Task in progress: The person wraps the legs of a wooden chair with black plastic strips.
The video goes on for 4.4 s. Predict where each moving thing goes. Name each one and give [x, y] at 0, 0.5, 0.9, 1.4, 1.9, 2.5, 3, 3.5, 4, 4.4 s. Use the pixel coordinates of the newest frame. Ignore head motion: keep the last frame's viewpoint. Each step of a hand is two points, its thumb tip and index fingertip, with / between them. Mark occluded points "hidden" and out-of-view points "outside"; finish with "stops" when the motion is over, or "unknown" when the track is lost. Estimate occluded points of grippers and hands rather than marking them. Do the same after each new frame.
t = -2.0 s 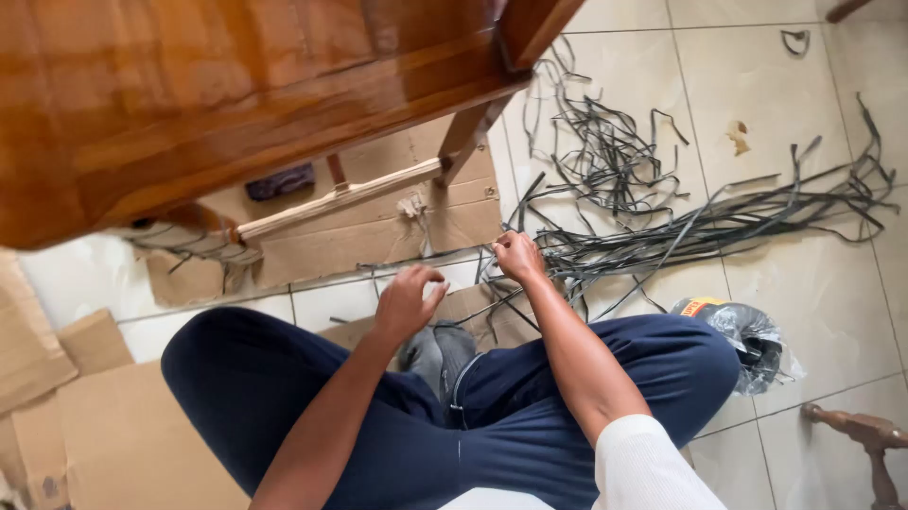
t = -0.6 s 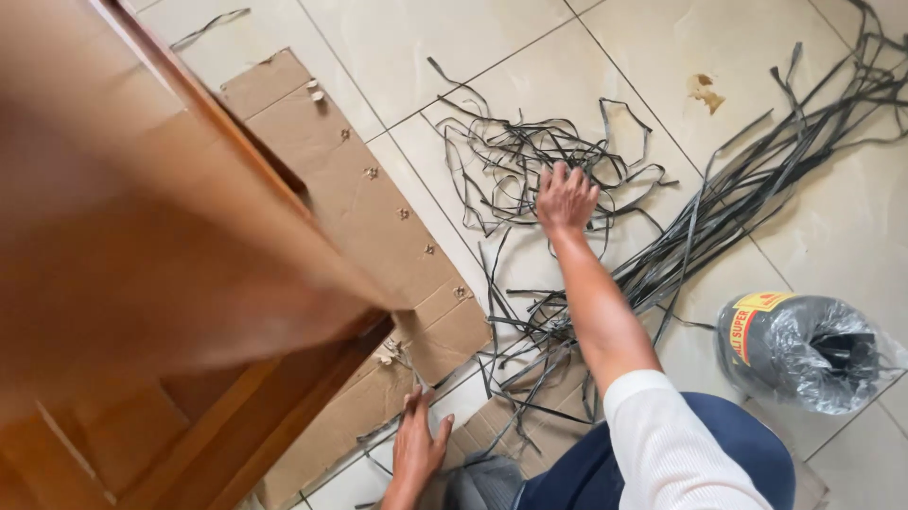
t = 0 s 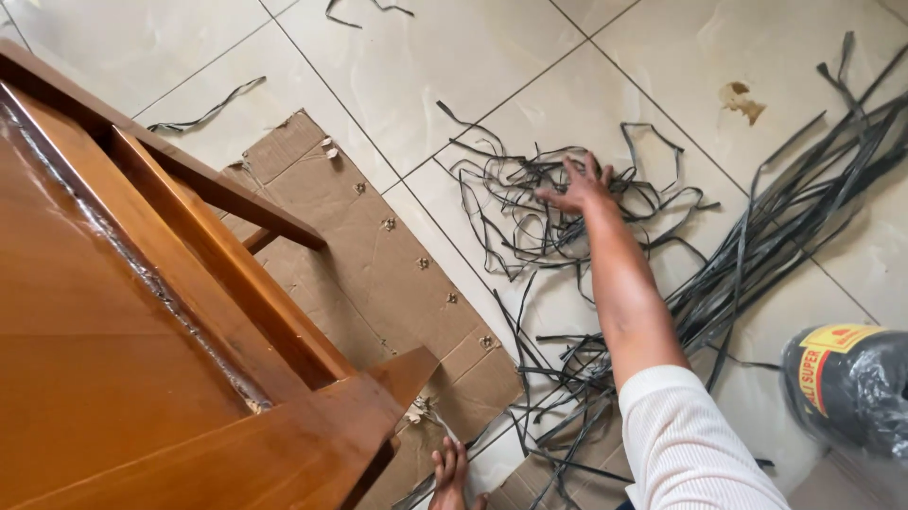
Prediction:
tangled bunch of black plastic strips: [560, 198] [543, 253] [526, 328] [521, 375] [513, 382] stops
single black plastic strip: hidden hidden hidden hidden [453, 471] [416, 506] [410, 457] [394, 491] [399, 502] [404, 489]
left hand: [486, 495]/[458, 442] [481, 481]/[454, 432] [468, 472]/[445, 436] [441, 487]/[429, 460] [441, 509]/[423, 475] [418, 505]/[420, 497] [359, 491]/[374, 481] [354, 498]/[369, 485] [373, 490]/[382, 478] [400, 490]/[405, 474]
right hand: [533, 189]/[568, 147] [515, 267]/[531, 221] [521, 342]/[525, 325] [505, 373]/[513, 369] [484, 443]/[485, 435] outside/[415, 500] [459, 426]/[462, 424] [414, 489]/[418, 481] outside outside/[398, 503]

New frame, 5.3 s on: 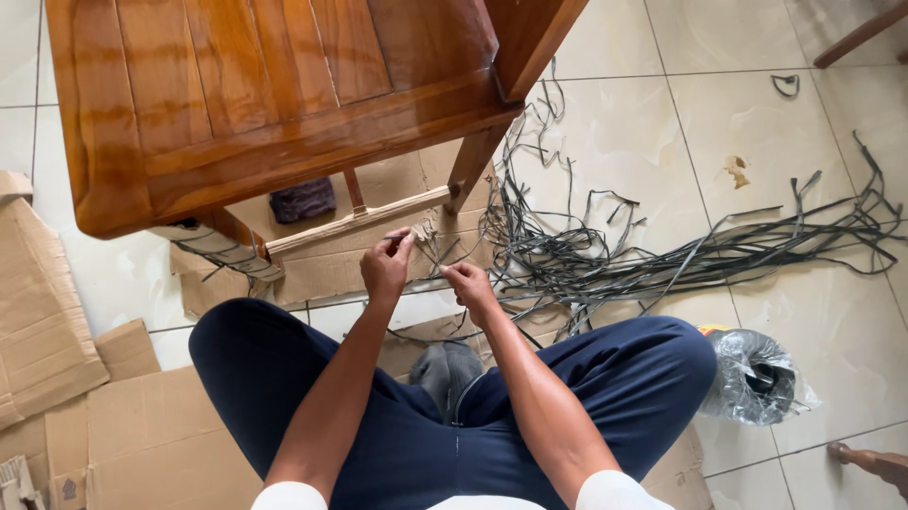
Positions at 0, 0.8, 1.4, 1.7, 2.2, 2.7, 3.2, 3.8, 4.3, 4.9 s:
single black plastic strip: [430, 258] [448, 234] [439, 237] stops
left hand: [410, 237]/[405, 230] [420, 217]/[414, 204] [434, 208]/[419, 195] [432, 205]/[418, 200] [433, 206]/[425, 197] [437, 207]/[424, 196] [437, 207]/[427, 196] [433, 211]/[426, 202] [423, 219]/[422, 216] [428, 226]/[429, 225]
right hand: [441, 268]/[445, 276] [465, 255]/[464, 260] [457, 242]/[452, 249] [449, 224]/[445, 225] [442, 213]/[439, 222] [443, 229]/[435, 243] [442, 199]/[448, 197] [421, 195]/[429, 182] [445, 233]/[445, 218] [439, 240]/[432, 237]

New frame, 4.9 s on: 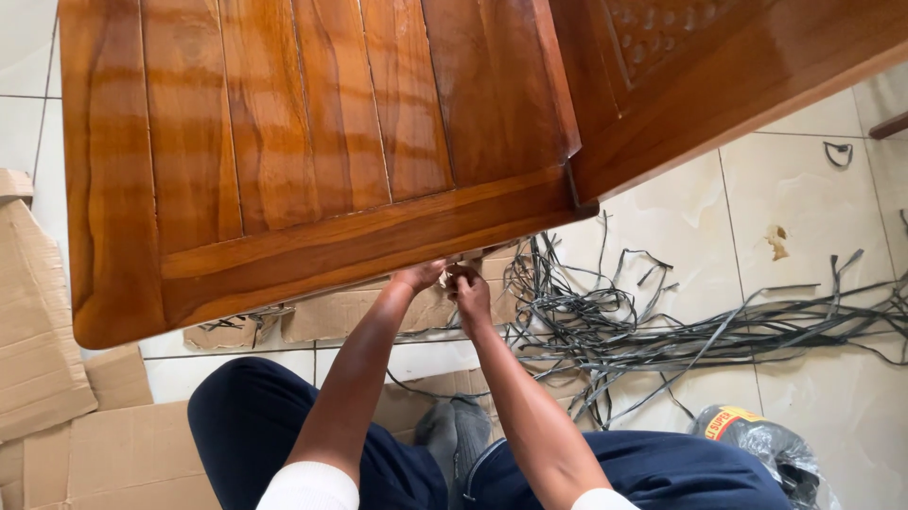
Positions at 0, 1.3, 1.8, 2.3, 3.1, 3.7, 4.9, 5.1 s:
right hand: [458, 276]/[450, 271] [449, 264]/[456, 262] [459, 258]/[465, 255] [462, 253]/[468, 257] [456, 264]/[457, 258] [466, 258]/[460, 265] [468, 270]/[466, 274] [470, 276]/[467, 281]

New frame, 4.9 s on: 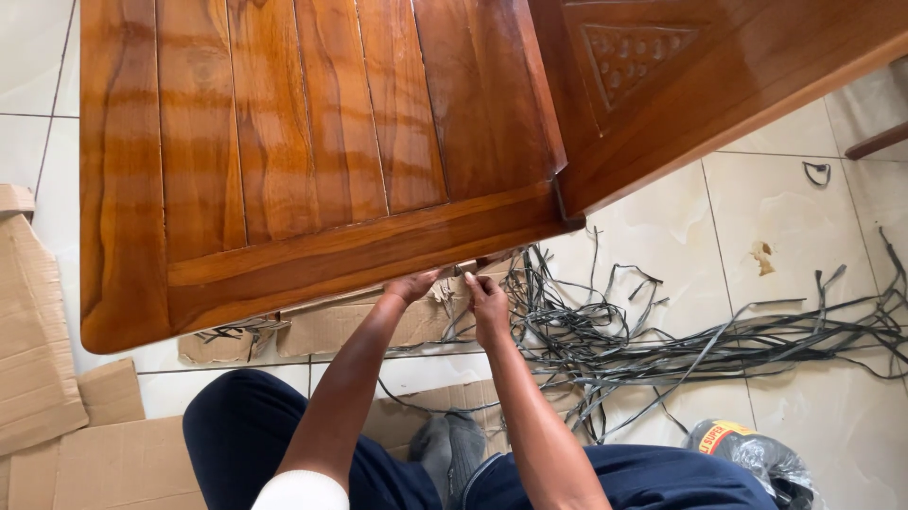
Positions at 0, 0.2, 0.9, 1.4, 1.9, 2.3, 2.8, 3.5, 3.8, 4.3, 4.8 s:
right hand: [468, 276]/[466, 281] [470, 283]/[467, 288] [465, 292]/[458, 291] [467, 297]/[459, 287] [473, 279]/[466, 271] [456, 267]/[450, 265] [456, 263]/[458, 264] [458, 263]/[465, 265] [459, 263]/[464, 260] [457, 265]/[459, 265] [457, 270]/[455, 264]

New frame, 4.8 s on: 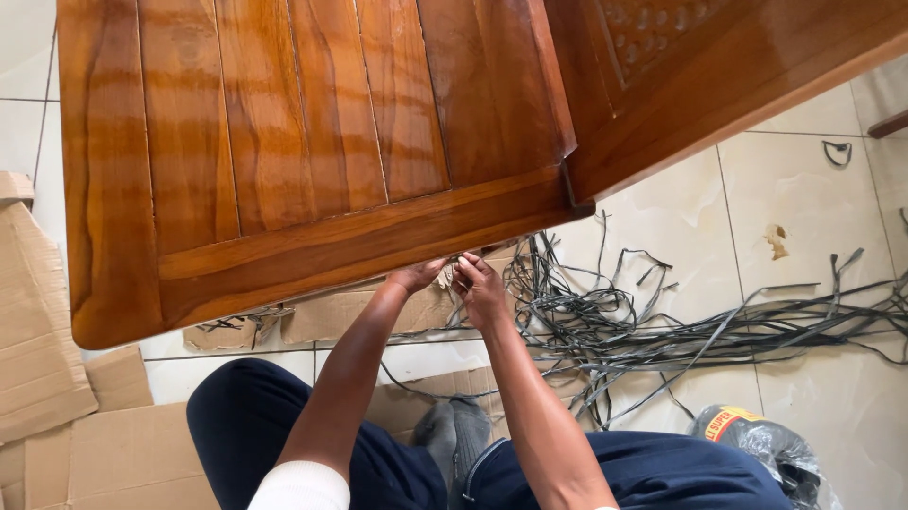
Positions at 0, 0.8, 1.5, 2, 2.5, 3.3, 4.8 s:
single black plastic strip: [454, 261] [457, 266] [453, 274] [456, 268] [463, 271] [463, 271] [466, 290]
left hand: [451, 250]/[451, 243] [455, 253]/[452, 244] [451, 249]/[448, 241] [446, 227]/[440, 221] [465, 314]/[461, 309] [404, 393]/[402, 384] [446, 279]/[448, 270]
right hand: [463, 261]/[461, 255] [463, 273]/[462, 269] [458, 286]/[455, 286] [432, 322]/[432, 320] [462, 352]/[464, 348] [406, 382]/[404, 371] [461, 322]/[457, 327]

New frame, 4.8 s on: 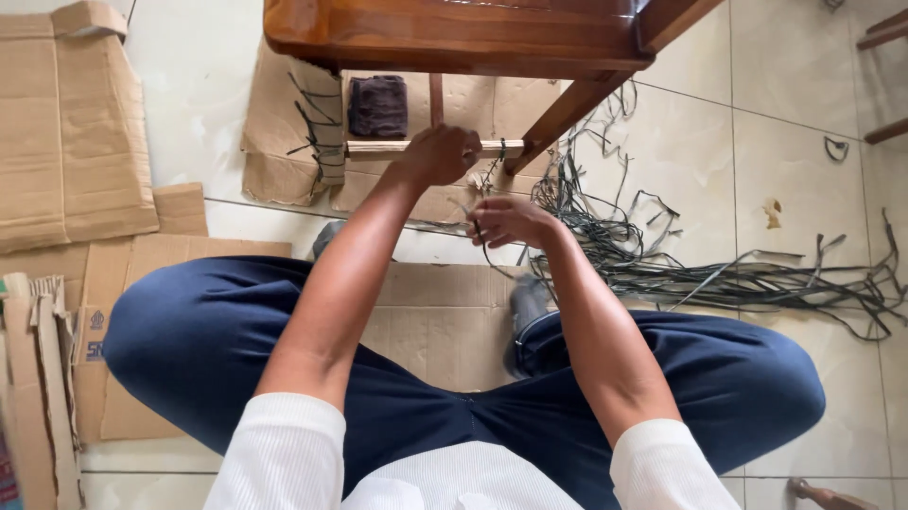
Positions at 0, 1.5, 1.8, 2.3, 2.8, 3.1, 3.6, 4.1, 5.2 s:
single black plastic strip: [482, 191] [492, 175] [488, 184] [495, 181] [489, 182] [485, 183] [486, 182] [491, 184] [471, 172]
left hand: [473, 156]/[475, 153] [494, 170]/[505, 158] [484, 183]/[482, 183] [493, 180]/[498, 172] [461, 147]/[461, 161] [455, 151]/[457, 165] [477, 167]/[476, 181] [471, 194]/[473, 205] [478, 149]/[473, 150]
right hand: [477, 204]/[471, 214] [498, 203]/[493, 196] [504, 187]/[503, 181] [512, 177]/[504, 174] [520, 188]/[516, 196] [518, 192]/[514, 203] [506, 179]/[497, 185] [531, 161]/[523, 164] [497, 158]/[479, 165]

